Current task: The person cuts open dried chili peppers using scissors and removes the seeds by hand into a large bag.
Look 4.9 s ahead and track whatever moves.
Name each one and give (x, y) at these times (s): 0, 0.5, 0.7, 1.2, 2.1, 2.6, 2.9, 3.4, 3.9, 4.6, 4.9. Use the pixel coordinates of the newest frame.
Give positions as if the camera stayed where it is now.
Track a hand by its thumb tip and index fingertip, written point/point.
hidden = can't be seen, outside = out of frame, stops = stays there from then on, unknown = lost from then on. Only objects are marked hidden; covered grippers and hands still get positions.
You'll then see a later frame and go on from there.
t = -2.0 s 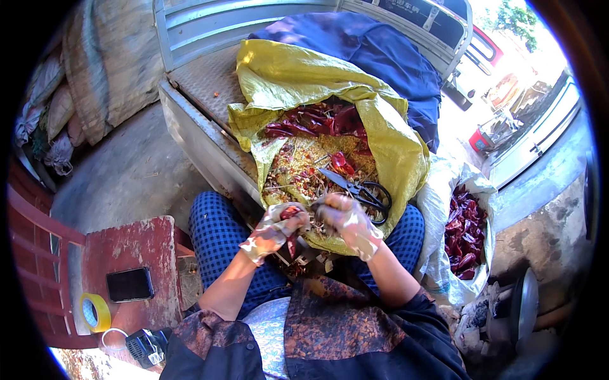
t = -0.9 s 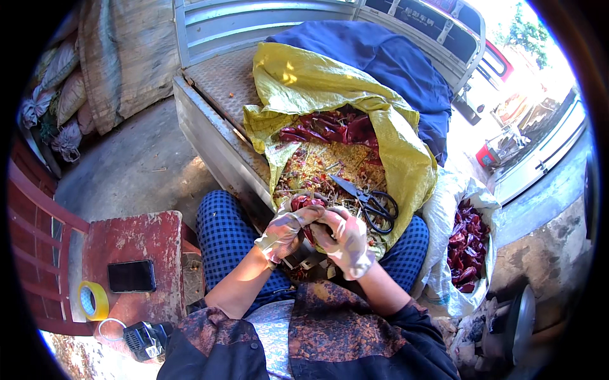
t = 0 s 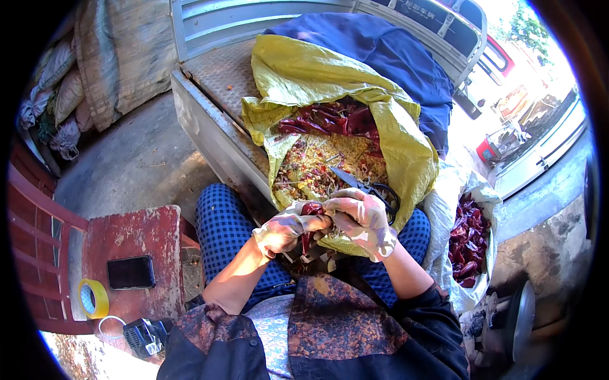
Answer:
bunch of dried red chili peppers: (310, 215) (312, 214) (311, 215) (319, 213) (278, 198) (283, 194) (293, 187) (319, 188) (317, 210) (308, 218) (286, 202)
dried red chili pepper: hidden hidden hidden hidden hidden (350, 147) (363, 166) hidden hidden hidden (353, 186)
left hand: (319, 224)/(331, 220) (319, 231)/(327, 218) (319, 223)/(325, 216) (329, 221)/(333, 214) (287, 204)/(296, 191) (292, 199)/(299, 186) (305, 193)/(308, 178) (337, 205)/(338, 177) (317, 222)/(326, 200) (311, 233)/(319, 206) (295, 210)/(294, 201)
right hand: (334, 217)/(328, 206) (333, 210)/(329, 207) (329, 213)/(327, 206) (340, 197)/(334, 200) (291, 122)/(289, 113) (348, 135)/(347, 126) (374, 150)/(373, 139) (344, 186)/(343, 179) (338, 201)/(335, 194) (351, 183)/(350, 182) (330, 238)/(322, 234)

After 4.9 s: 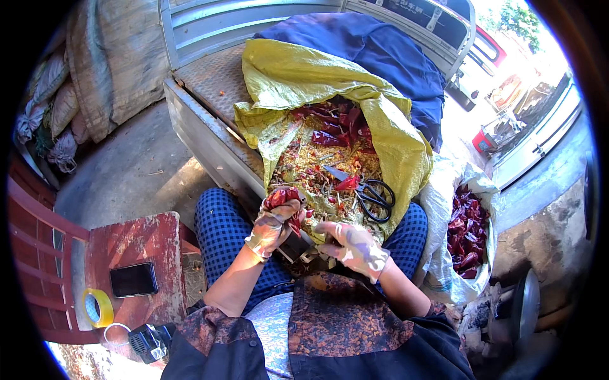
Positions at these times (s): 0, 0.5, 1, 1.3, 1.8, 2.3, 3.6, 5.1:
bunch of dried red chili peppers: (283, 201) (302, 199) (370, 199) (478, 193) hidden hidden hidden hidden
dried red chili pepper: (347, 183) (347, 183) (347, 183) (347, 183) (347, 184) (475, 202) hidden hidden
left hand: (292, 209)/(291, 200) (293, 211)/(308, 198) (370, 219)/(388, 195) (397, 231)/(405, 207) (343, 218)/(353, 198) (312, 200)/(333, 191) (311, 209)/(320, 203) (307, 210)/(317, 211)
right hand: (327, 236)/(319, 232) (298, 235)/(295, 195) (364, 217)/(381, 187) (466, 196)/(483, 186) (357, 182)/(354, 172) (471, 190)/(477, 185) (327, 192)/(325, 181) (323, 208)/(320, 197)

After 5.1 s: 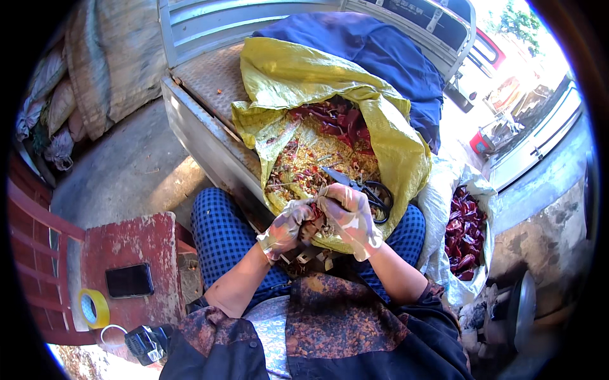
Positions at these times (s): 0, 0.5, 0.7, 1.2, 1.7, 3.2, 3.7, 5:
bunch of dried red chili peppers: (313, 215) (319, 211) (331, 230) (298, 200) (290, 187) (301, 196) (300, 193) (277, 190)
left hand: (303, 212)/(314, 213) (314, 218)/(318, 217) (323, 232)/(330, 222) (296, 202)/(302, 204) (303, 189)/(308, 181) (310, 204)/(310, 197) (308, 201)/(309, 192) (293, 192)/(300, 174)
right hand: (320, 211)/(317, 200) (327, 196)/(329, 199) (335, 184)/(333, 185) (353, 149)/(354, 144) (335, 185)/(338, 186) (327, 191)/(322, 187) (325, 183)/(323, 184) (329, 152)/(330, 151)

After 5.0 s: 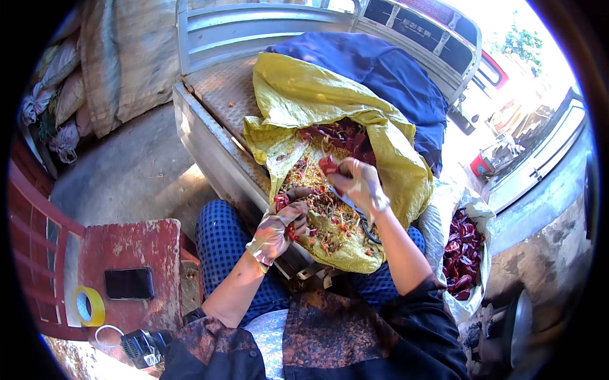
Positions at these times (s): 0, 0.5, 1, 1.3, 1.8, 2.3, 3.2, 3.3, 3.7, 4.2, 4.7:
bunch of dried red chili peppers: (284, 206) (304, 213) (307, 224) (306, 225) (311, 229) (309, 231) (305, 229) (305, 230) (305, 234) (300, 229) (313, 236)
left hand: (299, 209)/(306, 192) (304, 218)/(312, 214) (310, 228)/(320, 227) (315, 234)/(324, 228) (321, 236)/(322, 226) (320, 241)/(320, 226) (303, 245)/(309, 214) (293, 242)/(309, 215) (312, 242)/(314, 221) (309, 242)/(305, 217) (310, 236)/(330, 226)
right hand: (334, 171)/(336, 171) (325, 209)/(324, 207) (322, 220)/(319, 210) (325, 222)/(323, 214) (332, 215)/(326, 216) (333, 228)/(330, 217) (343, 240)/(343, 240) (357, 228)/(355, 222) (325, 230)/(320, 222) (339, 235)/(339, 224) (309, 258)/(323, 215)

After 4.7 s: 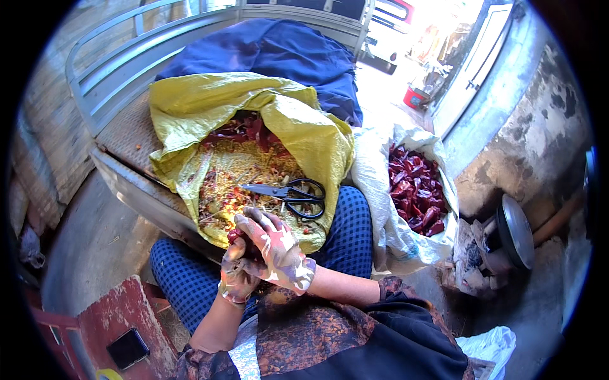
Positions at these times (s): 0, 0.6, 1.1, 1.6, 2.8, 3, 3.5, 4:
bunch of dried red chili peppers: (242, 240) (358, 187) hidden hidden hidden hidden hidden hidden
bunch of dried red chili peppers: hidden hidden hidden hidden (280, 159) (257, 197) (252, 224) (257, 233)
yellow woven sack: (253, 155) (253, 155) (253, 155) (256, 149) (241, 154) stops
left hand: (237, 242)/(255, 224) (314, 193)/(349, 186) (291, 209)/(317, 193) (267, 215)/(292, 200) (254, 218)/(272, 202) (252, 213)/(261, 195) (254, 237)/(260, 223) (265, 246)/(265, 232)
right hand: (251, 262)/(241, 217) (355, 192)/(359, 173) (277, 153)/(277, 156) (296, 113)/(308, 103) (287, 165)/(286, 157) (272, 209)/(268, 200) (264, 221)/(264, 215) (272, 237)/(271, 232)

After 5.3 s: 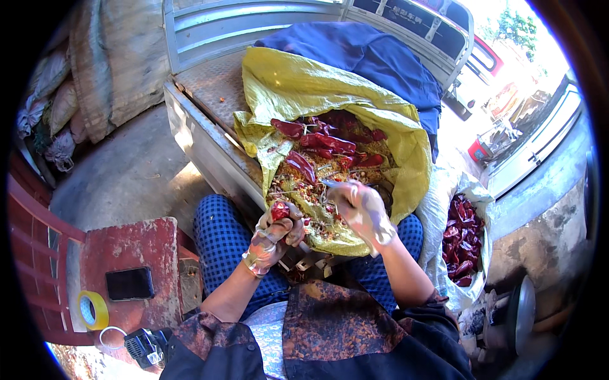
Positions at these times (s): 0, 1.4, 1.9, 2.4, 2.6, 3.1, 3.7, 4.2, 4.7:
bunch of dried red chili peppers: (280, 212) (294, 202) (301, 211) (309, 223) (306, 222) (279, 203) (286, 203) (298, 211) (305, 219)
left hand: (285, 226)/(294, 217) (306, 215)/(308, 201) (313, 224)/(316, 206) (316, 232)/(318, 222) (310, 231)/(315, 218) (286, 216)/(294, 197) (301, 214)/(301, 204) (309, 232)/(312, 199) (309, 234)/(315, 216)
right hand: (334, 204)/(331, 195) (315, 209)/(315, 191) (313, 212)/(315, 201) (325, 201)/(324, 205) (336, 196)/(332, 199) (354, 167)/(352, 161) (354, 185)/(353, 181) (320, 214)/(316, 202) (324, 216)/(321, 210)

